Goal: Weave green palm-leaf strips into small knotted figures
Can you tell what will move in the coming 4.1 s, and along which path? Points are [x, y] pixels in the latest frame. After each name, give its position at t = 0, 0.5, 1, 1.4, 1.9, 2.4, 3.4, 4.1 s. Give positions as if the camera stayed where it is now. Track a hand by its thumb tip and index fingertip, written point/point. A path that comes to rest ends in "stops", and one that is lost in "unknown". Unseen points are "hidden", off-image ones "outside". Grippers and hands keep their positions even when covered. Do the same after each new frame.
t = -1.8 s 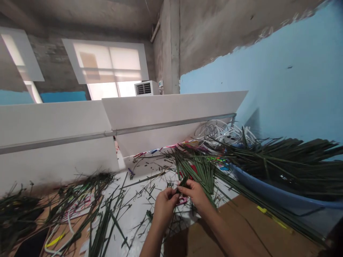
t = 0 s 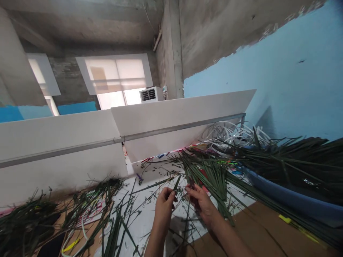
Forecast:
short green palm-leaf strip: [175, 187] [182, 195] [173, 198] [176, 197] [178, 197] [177, 197] [179, 205] [174, 192]
left hand: [176, 191]/[175, 196] [182, 194]/[184, 200] [176, 192]/[175, 194] [178, 192]/[177, 191] [180, 193]/[177, 195] [179, 192]/[177, 195] [182, 196]/[178, 197] [175, 190]/[170, 192]
right hand: [186, 188]/[187, 188] [186, 188]/[188, 188] [187, 184]/[182, 184] [182, 188]/[183, 200] [181, 190]/[181, 198] [179, 190]/[180, 198] [180, 190]/[182, 199] [179, 197]/[182, 198]

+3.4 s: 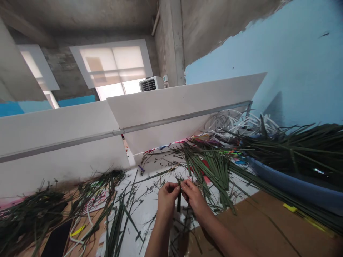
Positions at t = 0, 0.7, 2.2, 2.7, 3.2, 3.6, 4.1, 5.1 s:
short green palm-leaf strip: [179, 195] [175, 183] [174, 192] [173, 194] [171, 194] [172, 195] [171, 199] [178, 188]
woven palm-leaf figure: [166, 214] [166, 214] [166, 214] [164, 211] [160, 196] [163, 204] [159, 196] [160, 190]
left hand: [182, 187]/[179, 188] [175, 181]/[171, 183] [160, 190]/[160, 188] [158, 212]/[162, 208] [159, 194]/[159, 190] [161, 206]/[164, 198] [156, 194]/[157, 189] [157, 191]/[158, 184]
right hand: [180, 181]/[183, 190] [179, 187]/[182, 189] [179, 195]/[181, 195] [178, 196]/[175, 191] [177, 194]/[173, 190] [177, 195]/[174, 192] [176, 198]/[172, 197] [185, 185]/[180, 185]

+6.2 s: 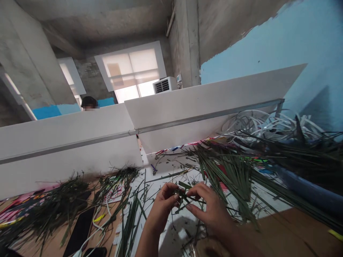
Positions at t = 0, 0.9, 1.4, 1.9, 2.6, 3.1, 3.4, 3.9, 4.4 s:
short green palm-leaf strip: [185, 186] [190, 197] [193, 182] [183, 190] hidden hidden hidden hidden hidden
woven palm-leaf figure: [181, 194] [185, 197] [183, 192] [179, 190] [183, 193] [184, 194] [187, 195] stops
left hand: [180, 196]/[178, 189] [186, 201]/[187, 191] [181, 194]/[180, 192] [178, 192]/[175, 190] [180, 193]/[178, 191] [180, 194]/[178, 192] [185, 194]/[181, 193] [189, 196]/[183, 195] [188, 196]/[184, 194]
right hand: [189, 204]/[187, 198] [193, 195]/[195, 199] [198, 185]/[194, 187] [194, 197]/[186, 190] [196, 196]/[189, 195] [198, 198]/[186, 193] [196, 197]/[190, 198] [196, 197]/[194, 200] [193, 197]/[192, 199]

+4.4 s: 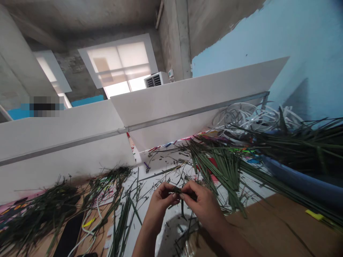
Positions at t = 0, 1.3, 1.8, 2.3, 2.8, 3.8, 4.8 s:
left hand: [179, 193]/[175, 191] [181, 193]/[177, 188] [180, 192]/[177, 187] [180, 193]/[177, 189] [181, 192]/[179, 187] [181, 191]/[176, 185] [182, 190]/[179, 184]
right hand: [184, 194]/[183, 196] [186, 193]/[180, 193] [188, 194]/[181, 194] [187, 194]/[179, 192] [187, 191]/[184, 194] [187, 191]/[180, 191] [189, 189]/[183, 191]

